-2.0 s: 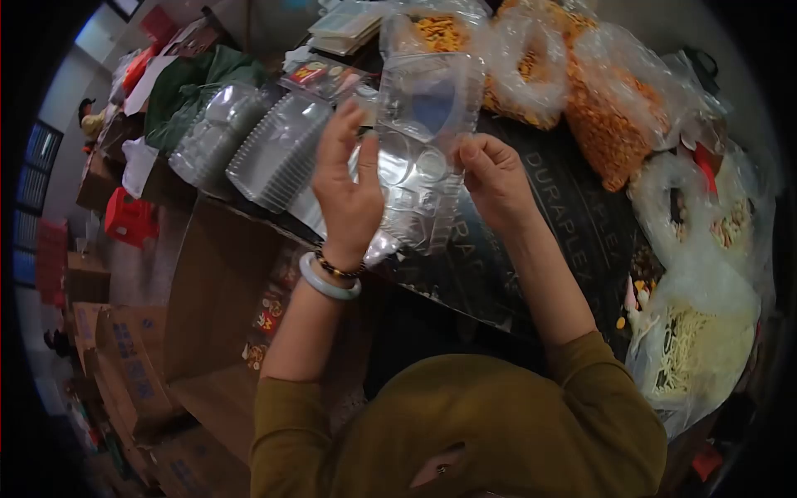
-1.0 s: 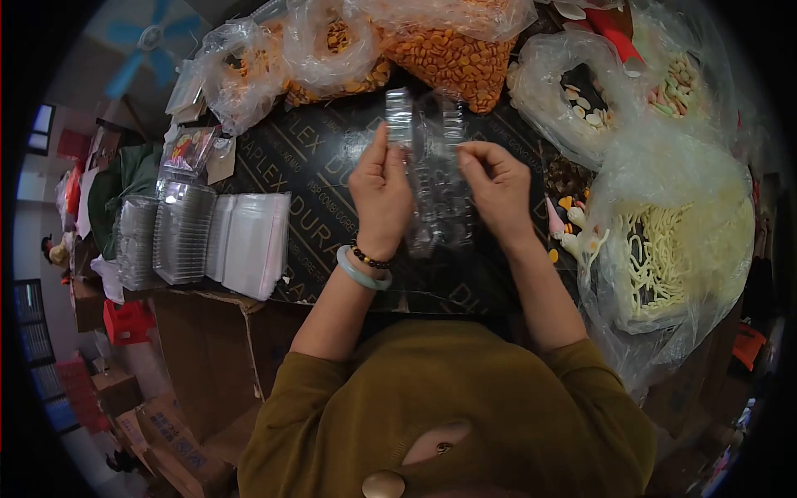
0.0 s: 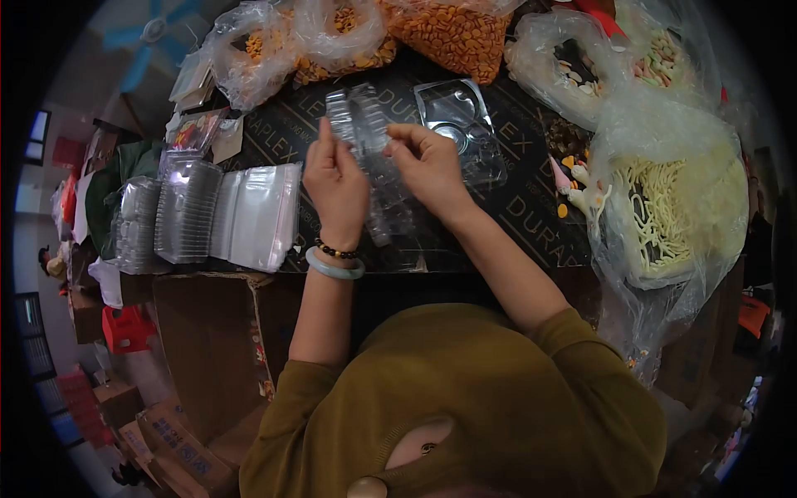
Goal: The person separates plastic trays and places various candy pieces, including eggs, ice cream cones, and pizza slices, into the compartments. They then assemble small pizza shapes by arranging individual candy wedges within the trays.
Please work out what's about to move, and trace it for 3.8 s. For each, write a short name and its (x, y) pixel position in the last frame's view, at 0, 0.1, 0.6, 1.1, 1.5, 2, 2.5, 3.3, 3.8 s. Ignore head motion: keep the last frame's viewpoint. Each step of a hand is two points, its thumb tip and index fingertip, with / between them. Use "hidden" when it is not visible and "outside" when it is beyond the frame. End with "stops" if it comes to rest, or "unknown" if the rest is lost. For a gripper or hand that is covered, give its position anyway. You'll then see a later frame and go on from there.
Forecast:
clear plastic compartment tray: (458, 131) (458, 131) (458, 131) (458, 131) (458, 131) (458, 131) (458, 131) (457, 109) (476, 112)
clear plastic compartment tray: (384, 156) (388, 159) (435, 179) (435, 192) (435, 192) (435, 192) (435, 192) (466, 176) (478, 187)
clear plastic compartment tray: hidden hidden hidden hidden hidden (363, 157) (366, 114) (340, 115) (346, 115)
clear plastic compartment tray: (357, 168) (327, 172) (320, 180) (315, 171) (321, 167) (340, 168) (349, 177) (356, 185) (356, 184)
left hand: (343, 142)/(326, 117) (313, 148)/(298, 130) (299, 155)/(291, 137) (295, 151)/(286, 129) (303, 150)/(292, 126) (305, 142)/(316, 127) (307, 147)/(316, 135) (352, 155)/(336, 132) (530, 194)/(546, 178)
right hand: (391, 144)/(386, 131) (417, 135)/(421, 124) (431, 140)/(424, 121) (308, 158)/(302, 154) (315, 158)/(307, 154) (332, 128)/(333, 135) (371, 69)/(380, 64) (437, 148)/(428, 119) (655, 352)/(654, 353)

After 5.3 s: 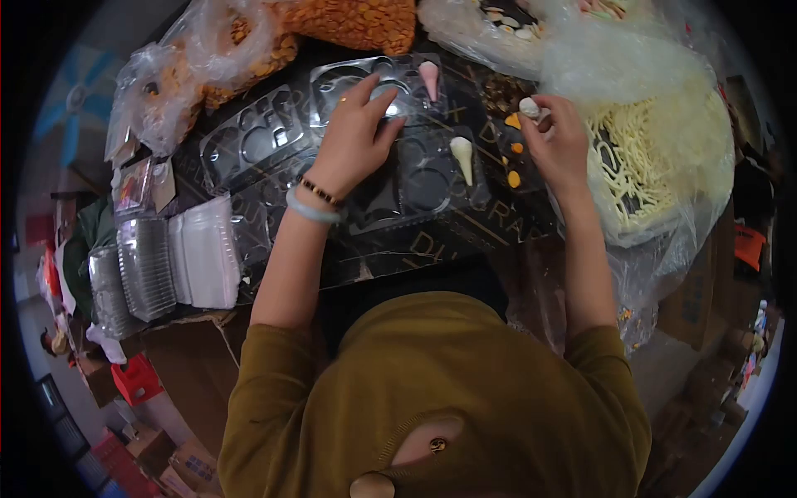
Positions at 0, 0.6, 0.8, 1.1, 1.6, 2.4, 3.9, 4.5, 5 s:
cream ice cream cone candy: (530, 110) (293, 97) stops
green ice cream cone candy: hidden hidden hidden hidden hidden (317, 158) hidden (321, 180) (321, 180)
fried egg candy: hidden hidden hidden hidden hidden hidden (423, 28) (267, 89) (260, 103)
fried egg candy: hidden hidden hidden hidden hidden hidden hidden (314, 99) (264, 163)
left hand: (395, 121)/(389, 90) (316, 161)/(288, 132) (310, 175)/(284, 139) (304, 203)/(287, 167) (312, 196)/(282, 161) (307, 188)/(285, 158) (387, 54)/(386, 42) (266, 88)/(259, 90) (258, 104)/(251, 103)
right hand: (520, 118)/(527, 102) (312, 58)/(321, 46) outside (607, 15)/(606, 9) (590, 9)/(589, 11) (344, 175)/(329, 158) (439, 28)/(430, 25) (309, 97)/(311, 94) (266, 165)/(269, 157)

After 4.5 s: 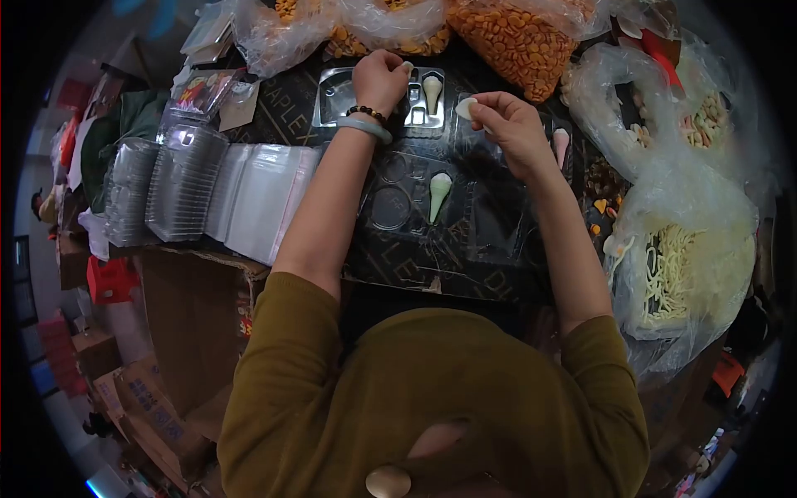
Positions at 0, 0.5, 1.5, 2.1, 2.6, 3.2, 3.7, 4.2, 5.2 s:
fried egg candy: (406, 67) (391, 77) stops
fried egg candy: (467, 108) (396, 143) (402, 163) (396, 154) stops
fried egg candy: hidden hidden hidden hidden hidden hidden (643, 112) (614, 134) (534, 190)
left hand: (407, 66)/(397, 64) (388, 77)/(380, 71) (410, 189)/(412, 173) (393, 186)/(397, 169) (481, 169)/(492, 144) (534, 233)/(546, 212) (522, 248)/(536, 216) (517, 249)/(529, 222) (495, 220)/(498, 189)
right hand: (470, 106)/(466, 102) (398, 147)/(404, 140) (548, 117)/(546, 104) (651, 105)/(654, 98) (608, 102)/(607, 99) (626, 112)/(630, 103) (640, 113)/(640, 107) (536, 192)/(537, 187) outside

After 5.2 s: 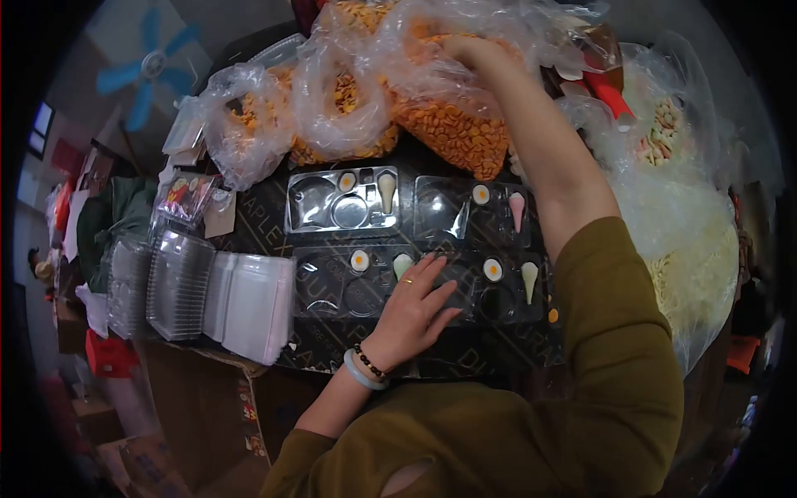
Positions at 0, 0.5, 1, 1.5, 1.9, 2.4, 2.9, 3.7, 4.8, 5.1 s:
orange hot dog candy: hidden hidden (368, 200) (368, 190) (367, 183) (367, 175) stops
orange hot dog candy: hidden hidden hidden hidden hidden hidden hidden (516, 134) (500, 192) (500, 192)
left hand: (453, 311)/(452, 284) (412, 290)/(407, 262) (356, 183)/(368, 178) (347, 167)/(348, 165) (363, 182)/(370, 175) (461, 130)/(471, 119) (482, 150)/(482, 132) (480, 149)/(484, 143) (379, 252)/(377, 248) (383, 258)/(382, 250)
right hand: (443, 41)/(443, 34) (452, 34)/(454, 26) (371, 185)/(371, 173) (365, 174)/(368, 154) (484, 85)/(487, 78) (472, 106)/(473, 93) (498, 123)/(496, 111) (510, 143)/(510, 133) (497, 175)/(499, 163) (438, 51)/(437, 35)

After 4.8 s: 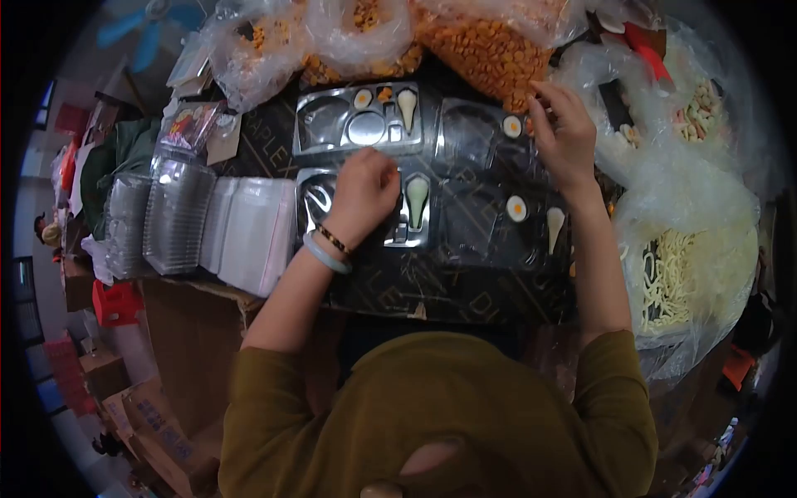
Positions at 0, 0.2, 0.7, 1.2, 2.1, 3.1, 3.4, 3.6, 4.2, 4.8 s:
right hand: (532, 100)/(535, 88) outside outside unknown

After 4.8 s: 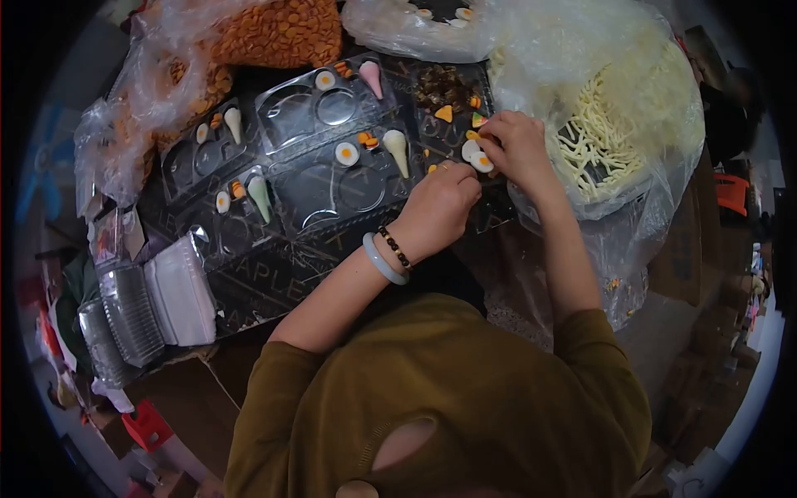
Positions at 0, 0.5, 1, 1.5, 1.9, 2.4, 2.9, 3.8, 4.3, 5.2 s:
small burger candy: hidden (441, 127) (354, 82) stops
small burger candy: hidden hidden hidden hidden (490, 159) (483, 150) (415, 130) (272, 134) (213, 130) hidden
small multicolored candy: hidden hidden hidden (473, 108) (473, 108) (473, 108) (439, 103) (383, 98) (320, 101) (241, 219)
left hand: (463, 198)/(467, 194) (385, 152)/(380, 150) (375, 157)/(374, 157) (381, 171)/(380, 163) (406, 209)/(406, 181) (442, 182)/(448, 169) (308, 196)/(270, 157) (267, 138)/(271, 129) (211, 131)/(210, 128) (217, 132)/(214, 132)
right hand: (486, 143)/(486, 136) (446, 133)/(447, 120) (357, 87)/(358, 79) (363, 95)/(362, 89) (496, 168)/(493, 153) (483, 176)/(486, 169) (429, 130)/(422, 126) (386, 102)/(389, 93) (319, 106)/(320, 96) (244, 222)/(244, 215)

